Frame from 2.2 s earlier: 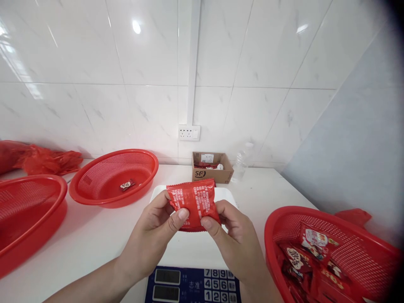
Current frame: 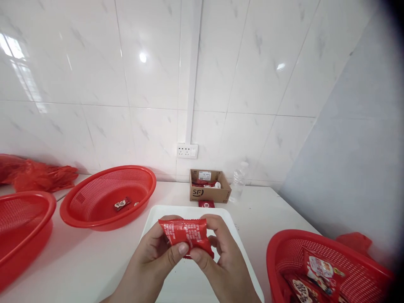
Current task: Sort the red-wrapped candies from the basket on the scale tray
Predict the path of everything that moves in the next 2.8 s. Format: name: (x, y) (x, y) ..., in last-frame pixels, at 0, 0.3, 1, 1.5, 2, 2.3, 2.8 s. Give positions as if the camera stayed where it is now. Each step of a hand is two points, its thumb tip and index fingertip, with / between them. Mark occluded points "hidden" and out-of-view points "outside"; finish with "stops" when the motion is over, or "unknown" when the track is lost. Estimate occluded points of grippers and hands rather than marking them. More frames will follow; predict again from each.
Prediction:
large red snack packet with gold print: (187, 235) (186, 239) (185, 253) (188, 250) (191, 242) (190, 249) (174, 254)
small red packet with round white logo: hidden hidden (195, 222) (208, 224) (213, 232) (231, 243) (211, 249)
left hand: (188, 237)/(189, 229) (190, 244)/(191, 225) (177, 254)/(180, 241) (176, 253)/(184, 239) (183, 242)/(181, 237) (187, 254)/(181, 250) (180, 246)/(179, 260)
right hand: (190, 244)/(193, 227) (186, 245)/(183, 219) (197, 249)/(193, 214) (211, 269)/(191, 220) (199, 245)/(199, 225) (205, 241)/(205, 238) (184, 254)/(188, 247)

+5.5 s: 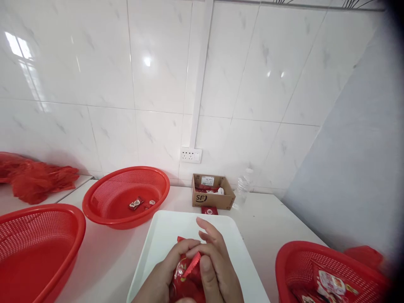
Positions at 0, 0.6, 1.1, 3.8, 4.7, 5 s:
large red snack packet with gold print: (187, 282) (144, 214) hidden (128, 211) stops
small red packet with round white logo: (192, 263) (152, 207) (155, 192) stops
left hand: (197, 299)/(203, 244) (145, 204)/(148, 197) (147, 218)/(149, 206) (176, 243)/(180, 228) (172, 227)/(169, 238) (176, 232)/(173, 242)
right hand: (200, 258)/(183, 254) (200, 273)/(194, 235) (214, 284)/(209, 246) (321, 275)/(328, 282) (182, 240)/(185, 259) (182, 244)/(186, 261)

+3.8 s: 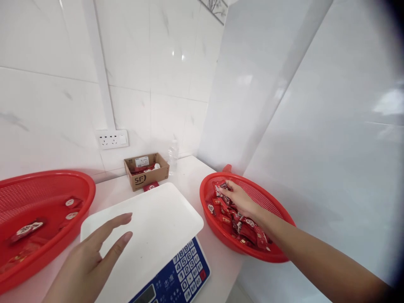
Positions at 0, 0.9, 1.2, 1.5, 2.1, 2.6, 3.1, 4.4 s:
dark red wrapped candy: hidden (127, 225) (120, 229) (127, 231) (128, 254) (124, 257) (139, 250) (132, 243)
dark red wrapped candy: hidden (149, 248) (150, 247) (160, 223) (145, 220) (139, 216) (150, 229) (149, 223)
small red candy with pale label: hidden hidden hidden hidden hidden (149, 218) (163, 221) (152, 240)
left hand: (125, 233)/(124, 218) (112, 221)/(113, 234) (119, 223)/(120, 234) (127, 229)/(127, 227) (138, 231)/(131, 234) (128, 225)/(127, 221) (134, 257)/(146, 242) (124, 239)/(131, 227)
right hand: (217, 187)/(219, 189) (130, 225)/(139, 238) (131, 229)/(140, 239) (150, 202)/(151, 204) (137, 207)/(135, 207) (134, 219)/(138, 223) (152, 219)/(150, 214) (153, 218)/(153, 200)

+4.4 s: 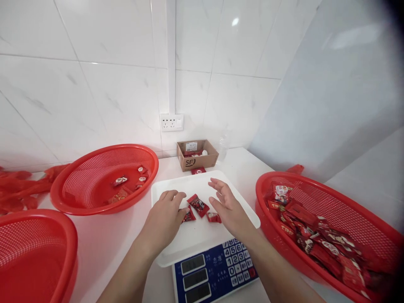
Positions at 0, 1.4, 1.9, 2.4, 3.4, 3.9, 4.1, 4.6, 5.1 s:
red and white patterned packet: hidden hidden hidden hidden (290, 187) (199, 209) (192, 207) (194, 214) (192, 217)
dark red wrapped candy: hidden hidden hidden hidden (312, 190) (226, 213) (225, 216) (230, 226) (228, 226)
left hand: (184, 207)/(188, 199) (196, 214)/(200, 199) (193, 215)/(198, 199) (198, 214)/(201, 201) (206, 220)/(209, 203) (202, 209)/(205, 199) (193, 205)/(194, 191) (193, 211)/(188, 194) (191, 209)/(178, 190)

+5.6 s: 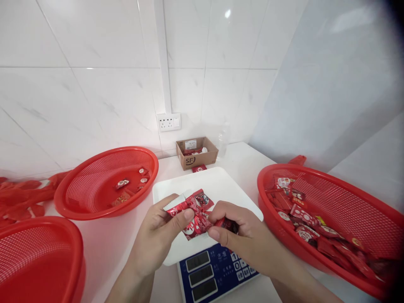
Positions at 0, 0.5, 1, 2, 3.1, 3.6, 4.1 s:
red and white patterned packet: (191, 217) (199, 209) (200, 228) (195, 217) stops
dark red wrapped candy: (227, 225) (235, 220) (233, 214) (225, 199) (210, 208) (207, 206) (207, 206)
left hand: (191, 209)/(191, 216) (195, 210)/(192, 203) (182, 224)/(193, 239) (195, 221)/(200, 202) (197, 220)/(201, 202) (185, 196)/(182, 182) (186, 198)/(183, 187)
right hand: (205, 228)/(214, 233) (216, 217)/(217, 225) (224, 215)/(212, 203) (226, 203)/(215, 186) (214, 219)/(203, 201) (303, 229)/(290, 218) unknown

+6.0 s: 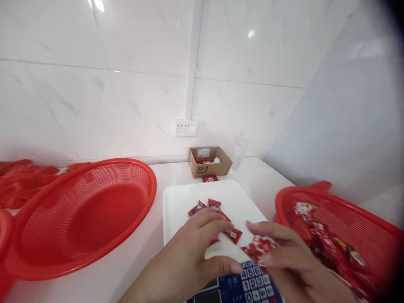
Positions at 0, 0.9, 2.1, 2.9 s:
red candy with white spots: hidden (234, 214) (223, 217) (227, 223)
left hand: (242, 263)/(241, 229) (207, 236)/(208, 216) (198, 232)/(203, 211) (197, 228)/(203, 209)

